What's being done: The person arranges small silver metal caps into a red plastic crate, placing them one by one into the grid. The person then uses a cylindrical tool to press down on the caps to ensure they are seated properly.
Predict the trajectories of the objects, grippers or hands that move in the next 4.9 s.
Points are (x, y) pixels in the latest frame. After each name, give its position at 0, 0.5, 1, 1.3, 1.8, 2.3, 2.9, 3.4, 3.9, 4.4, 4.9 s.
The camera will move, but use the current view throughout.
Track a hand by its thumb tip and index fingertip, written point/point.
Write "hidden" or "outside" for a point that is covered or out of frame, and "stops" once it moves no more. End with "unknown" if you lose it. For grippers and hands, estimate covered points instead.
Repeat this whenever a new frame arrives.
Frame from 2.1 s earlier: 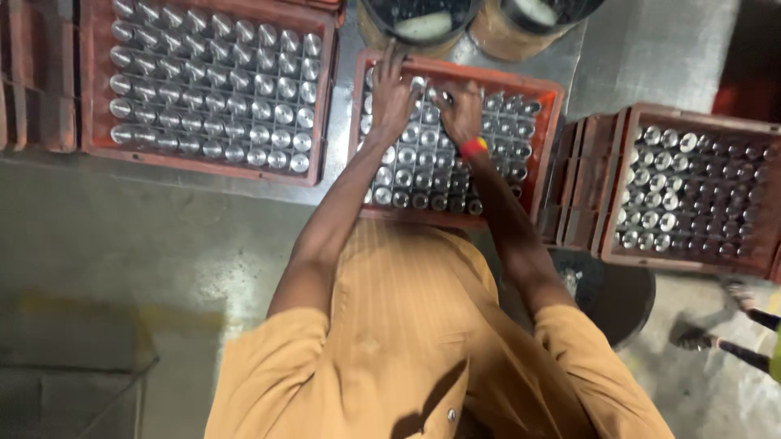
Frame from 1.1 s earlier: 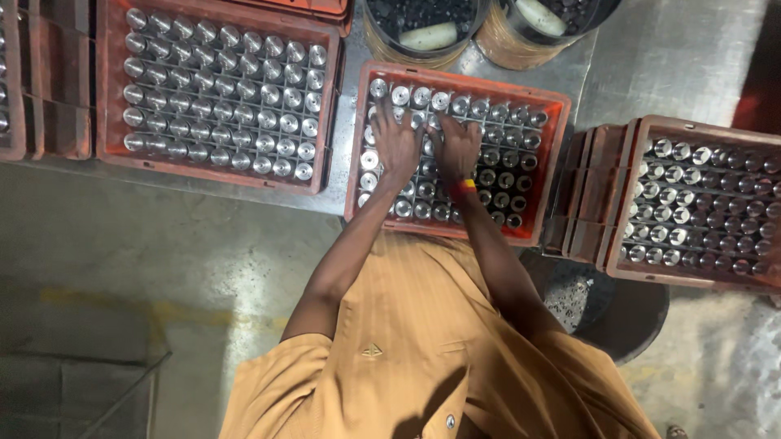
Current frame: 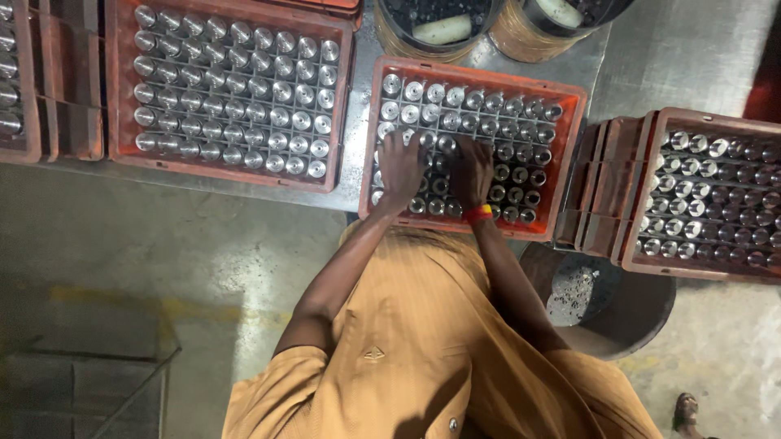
silver metal cylinder: (448, 144) (490, 150) (446, 145) stops
left hand: (424, 149)/(420, 134) (411, 121)/(408, 112) (412, 168)/(425, 146) (414, 172)/(415, 153) (425, 164)/(423, 145) (409, 187)/(429, 157) (413, 152)/(413, 141) (409, 190)/(411, 175) (412, 206)/(429, 185) (413, 205)/(421, 201) (420, 207)/(415, 188)
right hand: (447, 150)/(455, 142) (496, 142)/(489, 134) (456, 164)/(458, 149) (445, 162)/(455, 149) (449, 170)/(451, 162) (444, 185)/(454, 168) (448, 197)/(446, 182) (471, 190)/(468, 179) (450, 200)/(454, 184) (438, 213)/(433, 203) (445, 214)/(437, 201)

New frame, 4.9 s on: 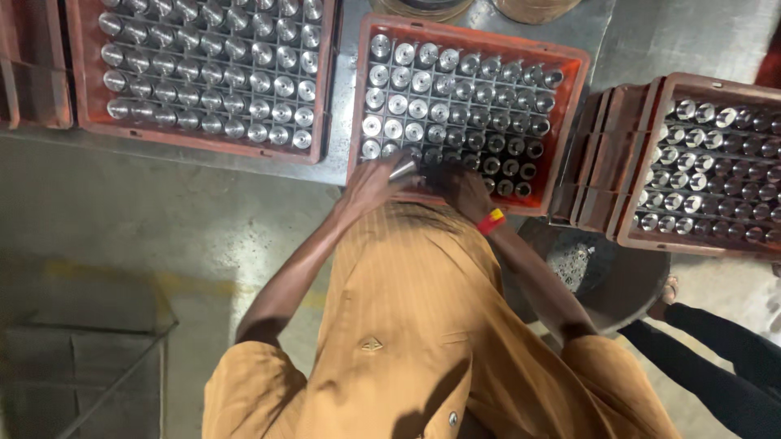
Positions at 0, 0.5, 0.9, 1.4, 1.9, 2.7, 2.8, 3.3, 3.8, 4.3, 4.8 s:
silver metal cylinder: (437, 180) (460, 181) (440, 182) hidden hidden hidden hidden hidden hidden hidden hidden
silver metal cylinder: hidden hidden hidden (492, 65) (496, 65) (525, 82) (505, 76) (494, 62) stops
silver metal cylinder: hidden hidden hidden hidden hidden hidden hidden (472, 83) (465, 99) (476, 83) (476, 83)
silver metal cylinder: hidden hidden hidden hidden hidden hidden hidden (485, 90) (505, 109) (487, 92) (487, 92)
silver metal cylinder: hidden hidden hidden hidden hidden hidden hidden hidden hidden (481, 114) (508, 143)
left hand: (411, 179)/(406, 159) (384, 147)/(388, 135) (398, 136)/(401, 126) (453, 183)/(459, 154) (472, 76)/(468, 51) (482, 75)/(470, 52) (471, 82)/(477, 51) (472, 84)/(459, 74) (466, 110)/(459, 84) (467, 114)/(454, 100) (467, 104)/(461, 99)
right hand: (436, 186)/(428, 173) (485, 173)/(485, 158) (443, 195)/(444, 176) (491, 108)/(494, 96) (493, 69)/(498, 52) (525, 72)/(519, 63) (498, 85)/(515, 63) (477, 90)/(484, 83) (496, 109)/(507, 97) (472, 119)/(482, 112) (500, 130)/(501, 120)

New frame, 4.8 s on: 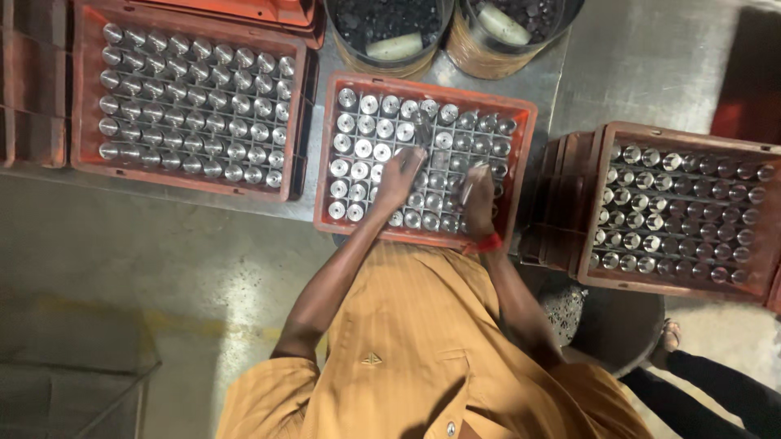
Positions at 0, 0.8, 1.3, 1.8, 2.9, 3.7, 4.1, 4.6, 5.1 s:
silver metal cylinder: (469, 187) (443, 160) (442, 162) (442, 162) (442, 162) (442, 162) hidden hidden hidden
silver metal cylinder: hidden hidden hidden hidden (434, 203) (475, 198) (435, 203) stops
silver metal cylinder: hidden hidden hidden hidden hidden hidden hidden (434, 223) (450, 229)
left hand: (425, 151)/(422, 147) (408, 151)/(403, 138) (414, 121)/(413, 124) (425, 182)/(417, 168) (423, 185)/(429, 166) (406, 173)/(430, 192) (409, 218)/(418, 203) (410, 222)/(406, 218) (413, 235)/(416, 215)
right hand: (459, 175)/(460, 165) (443, 185)/(448, 165) (439, 188)/(443, 179) (440, 191)/(442, 182) (429, 209)/(434, 197) (479, 194)/(469, 191) (446, 214)/(448, 201) (440, 235)/(435, 225) (443, 236)/(444, 217)

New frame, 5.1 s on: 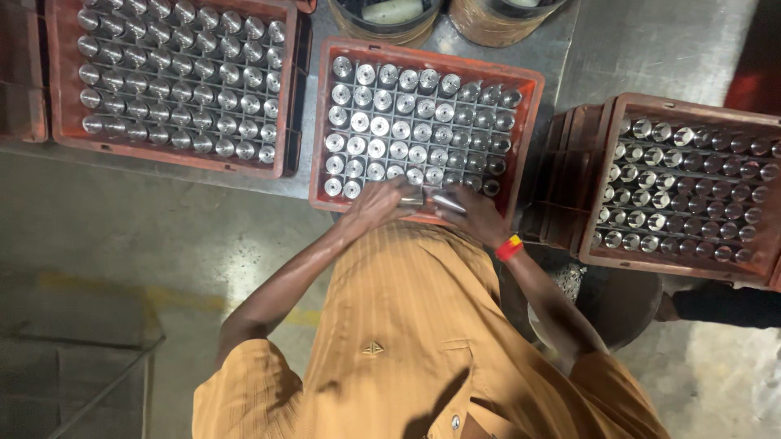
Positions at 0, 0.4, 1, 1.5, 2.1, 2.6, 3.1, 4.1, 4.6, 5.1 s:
silver metal cylinder: (449, 205) (431, 198) (431, 198) (431, 198) (431, 198) hidden hidden hidden hidden hidden
silver metal cylinder: hidden (491, 95) (510, 97) (493, 92) stops
silver metal cylinder: hidden hidden hidden hidden (519, 119) (490, 116) stops
silver metal cylinder: hidden hidden hidden hidden hidden hidden (499, 147) (483, 140) stops
left hand: (412, 212)/(415, 191) (438, 148)/(437, 142) (482, 75)/(470, 67) (452, 113)/(476, 85) (474, 100)/(462, 93) (454, 142)/(477, 111) (464, 135)/(455, 126) (460, 162)/(454, 153) (457, 179)/(456, 155) (455, 187)/(448, 177)
right hand: (442, 212)/(444, 193) (476, 146)/(479, 135) (523, 86)/(531, 75) (504, 113)/(500, 90) (537, 111)/(543, 100) (497, 137)/(500, 119) (500, 146)/(508, 136) (478, 168)/(482, 158) (479, 182)/(495, 165) (473, 191)/(474, 180)

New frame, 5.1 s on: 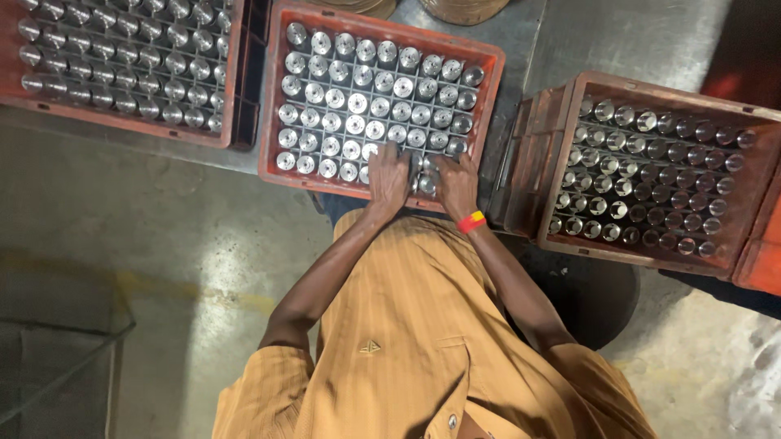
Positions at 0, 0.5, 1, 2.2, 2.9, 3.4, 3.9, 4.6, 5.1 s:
silver metal cylinder: (433, 163) (466, 163) (431, 164) hidden hidden hidden hidden hidden hidden
silver metal cylinder: hidden hidden hidden (445, 190) (464, 194) (448, 195) stops
silver metal cylinder: hidden hidden hidden hidden hidden (461, 126) (459, 126) (465, 110) (460, 125)
silver metal cylinder: hidden hidden hidden hidden hidden hidden (457, 149) (500, 156) (457, 149)
left hand: (413, 168)/(407, 157) (420, 151)/(410, 140) (401, 183)/(411, 177) (426, 173)/(431, 166) (453, 164)/(451, 151) (452, 173)/(459, 163) (452, 129)/(453, 120) (461, 84)/(465, 95) (460, 114)/(464, 106)
right hand: (431, 172)/(433, 161) (471, 153)/(467, 143) (436, 187)/(437, 178) (447, 192)/(443, 182) (470, 198)/(470, 186) (447, 205)/(457, 189) (458, 175)/(463, 171) (515, 147)/(506, 143) (451, 160)/(461, 138)

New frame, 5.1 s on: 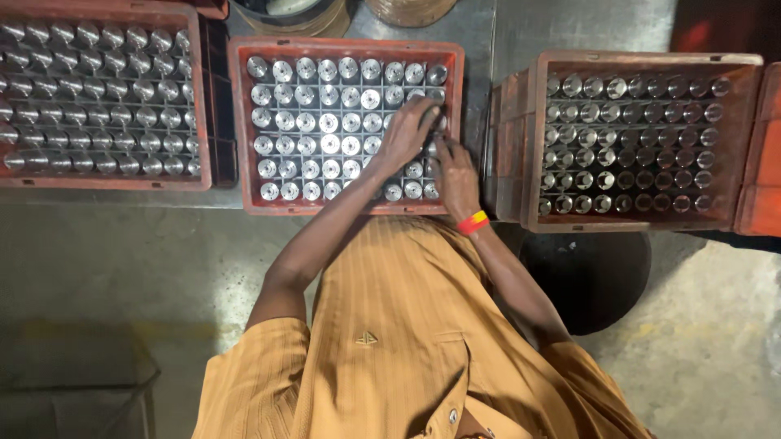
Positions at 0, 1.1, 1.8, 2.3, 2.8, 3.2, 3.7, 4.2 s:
silver metal cylinder: hidden (438, 95) (445, 110) (437, 95) stops
left hand: (433, 113)/(435, 103) (450, 68)/(436, 45) (426, 58)/(428, 45) (373, 92)/(380, 83) (284, 143)/(283, 134) (262, 115)/(234, 101) (264, 97)/(233, 97) (259, 89)/(236, 95)
right hand: (432, 159)/(438, 135) (434, 93)/(449, 59) (434, 108)/(450, 94) (448, 113)/(452, 98) (450, 87)/(430, 69) (458, 83)/(486, 51) outside outside

